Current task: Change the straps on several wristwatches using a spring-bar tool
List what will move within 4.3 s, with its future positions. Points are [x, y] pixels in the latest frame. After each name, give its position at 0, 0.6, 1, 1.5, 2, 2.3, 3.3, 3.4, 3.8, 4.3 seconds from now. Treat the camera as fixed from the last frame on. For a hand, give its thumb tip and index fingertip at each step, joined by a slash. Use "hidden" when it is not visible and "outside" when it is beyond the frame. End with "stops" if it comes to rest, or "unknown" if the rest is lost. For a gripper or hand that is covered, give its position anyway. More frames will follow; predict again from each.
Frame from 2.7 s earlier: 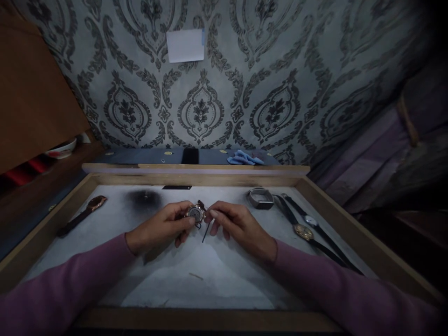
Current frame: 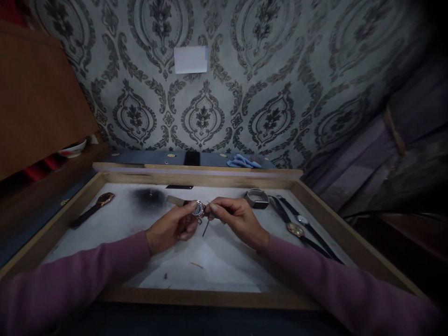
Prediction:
short brown leather strap half: [209, 210] [217, 213] [218, 216] [216, 219] [216, 219] [216, 220] [216, 221] [216, 221] [216, 221] [213, 215]
left hand: [200, 202]/[201, 216] [204, 206]/[195, 220] [200, 207]/[192, 221] [199, 208]/[191, 222] [199, 208]/[192, 222] [199, 209]/[194, 222] stops
right hand: [209, 206]/[205, 217] [210, 209]/[208, 221] [215, 199]/[212, 212] [210, 209]/[208, 221] [211, 212]/[209, 225] [211, 213]/[208, 225] [211, 212]/[210, 226] [211, 213]/[211, 226] [211, 212]/[214, 225] [211, 209]/[211, 222]

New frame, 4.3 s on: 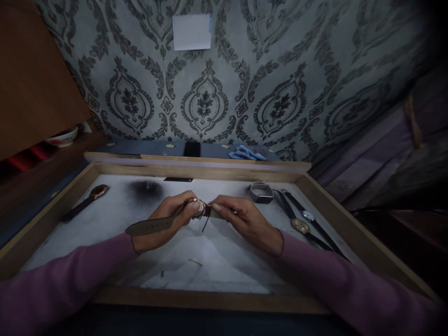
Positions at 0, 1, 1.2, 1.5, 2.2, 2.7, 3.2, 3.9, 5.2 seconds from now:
round metal wristwatch with long brown strap: [197, 208] [191, 200] [189, 202] [190, 207] [195, 209] [193, 206] [192, 211] [190, 208] [188, 203]
short brown leather strap half: [215, 213] [215, 209] [214, 212] [218, 215] [221, 224] stops
left hand: [201, 203]/[195, 217] [194, 195]/[187, 209] [193, 195]/[185, 210] [198, 201]/[186, 215] [202, 208]/[196, 214] [205, 214]/[200, 212] [203, 218]/[199, 221] [200, 213]/[195, 219] [198, 206]/[195, 213]
right hand: [213, 205]/[212, 218] [211, 204]/[217, 221] [210, 209]/[219, 223] [216, 212]/[223, 223] [217, 202]/[223, 214] [214, 199]/[208, 207] [212, 197]/[208, 206] [209, 205]/[204, 214] [214, 208]/[213, 219]

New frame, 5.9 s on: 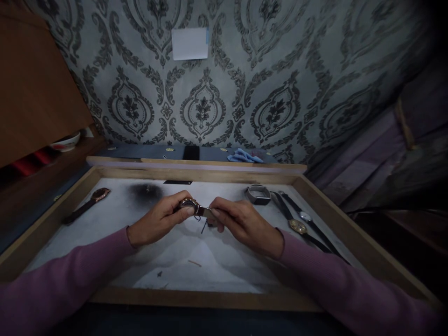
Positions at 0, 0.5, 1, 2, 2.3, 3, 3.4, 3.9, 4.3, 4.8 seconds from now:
round metal wristwatch with long brown strap: [188, 205] [189, 205] [189, 204] [191, 207] [190, 208] [188, 218] stops
left hand: [196, 208]/[195, 215] [197, 207]/[193, 216] [196, 206]/[192, 214] [198, 209]/[197, 218] [198, 210]/[194, 219] [199, 220]/[192, 229] [197, 221]/[191, 226] stops
right hand: [212, 210]/[213, 222] [212, 211]/[212, 223] [212, 209]/[215, 222] [209, 212]/[213, 228] [210, 213]/[220, 230] [214, 221]/[222, 233] [207, 219]/[219, 235] [208, 223]/[219, 236] [205, 222]/[209, 239] [205, 221]/[218, 237]

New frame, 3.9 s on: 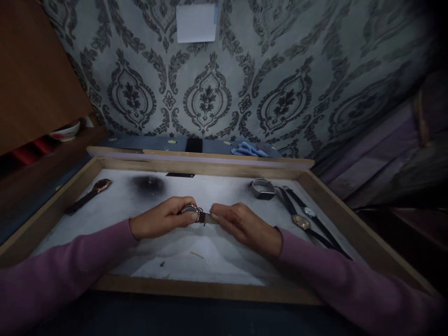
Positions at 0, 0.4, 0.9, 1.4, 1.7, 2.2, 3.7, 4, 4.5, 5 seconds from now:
small thin metal spring-bar tool: [209, 214] [209, 213] [209, 212] [210, 210] [207, 213] [212, 206] [216, 199] [209, 213] [211, 193] [207, 199]
left hand: [202, 216]/[194, 222] [201, 216]/[195, 221] [199, 215]/[193, 219] [204, 217]/[195, 223] [206, 216]/[198, 218] [202, 212]/[193, 215] [203, 217]/[192, 222] [206, 217]/[191, 222] [203, 210]/[192, 215] [201, 203]/[192, 210]
right hand: [211, 216]/[223, 229] [209, 216]/[212, 232] [209, 214]/[222, 230] [211, 217]/[220, 228] [208, 216]/[220, 228] [212, 206]/[214, 215] [213, 205]/[217, 210] [212, 219]/[214, 224] [208, 195]/[215, 209] [206, 202]/[211, 217]

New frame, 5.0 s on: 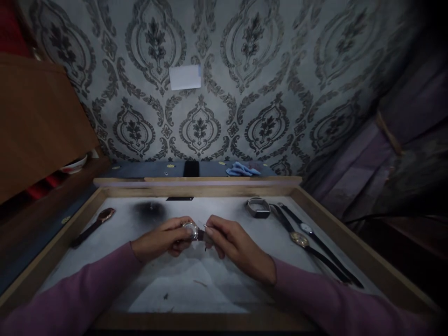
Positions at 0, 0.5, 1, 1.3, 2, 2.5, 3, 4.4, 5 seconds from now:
round metal wristwatch with long brown strap: [190, 231] [193, 236] [189, 229] [190, 233] [190, 231] [190, 233] [190, 233] [190, 237] [189, 240]
small thin metal spring-bar tool: [204, 225] [206, 224] [208, 219] [208, 221] [210, 230] [207, 234] [207, 234] [205, 239] [208, 236]
left hand: [198, 230]/[192, 236] [202, 238]/[195, 244] [200, 232]/[192, 240] [200, 235]/[194, 244] [198, 232]/[193, 242] [199, 234]/[192, 244] [199, 235]/[193, 244] [200, 242]/[194, 251] [201, 246]/[193, 256]
right hand: [203, 229]/[209, 243] [206, 227]/[211, 240] [209, 223]/[211, 234] [210, 223]/[216, 236] [210, 230]/[214, 243] [208, 234]/[213, 247] [208, 236]/[213, 248] [203, 240]/[220, 257] [208, 246]/[219, 258]

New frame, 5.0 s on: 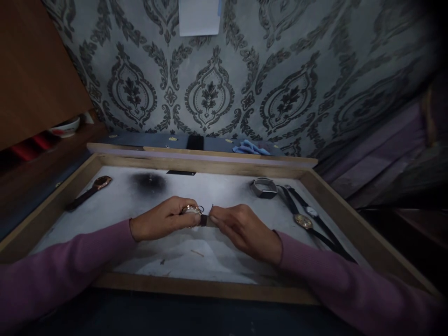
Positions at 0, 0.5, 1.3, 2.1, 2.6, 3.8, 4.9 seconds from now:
round metal wristwatch with long brown strap: [191, 212] [192, 214] [193, 214] [196, 198] [197, 207] [197, 208] [194, 204]
left hand: [203, 218]/[194, 227] [204, 220]/[194, 229] [202, 219]/[193, 225] [201, 203]/[205, 197] [200, 209]/[202, 209] [208, 212]/[201, 216] [208, 209]/[202, 216]
right hand: [211, 218]/[222, 231] [213, 220]/[224, 232] [209, 216]/[223, 231] [213, 200]/[222, 220] [212, 197]/[217, 216] [214, 206]/[222, 225] [212, 207]/[218, 226]

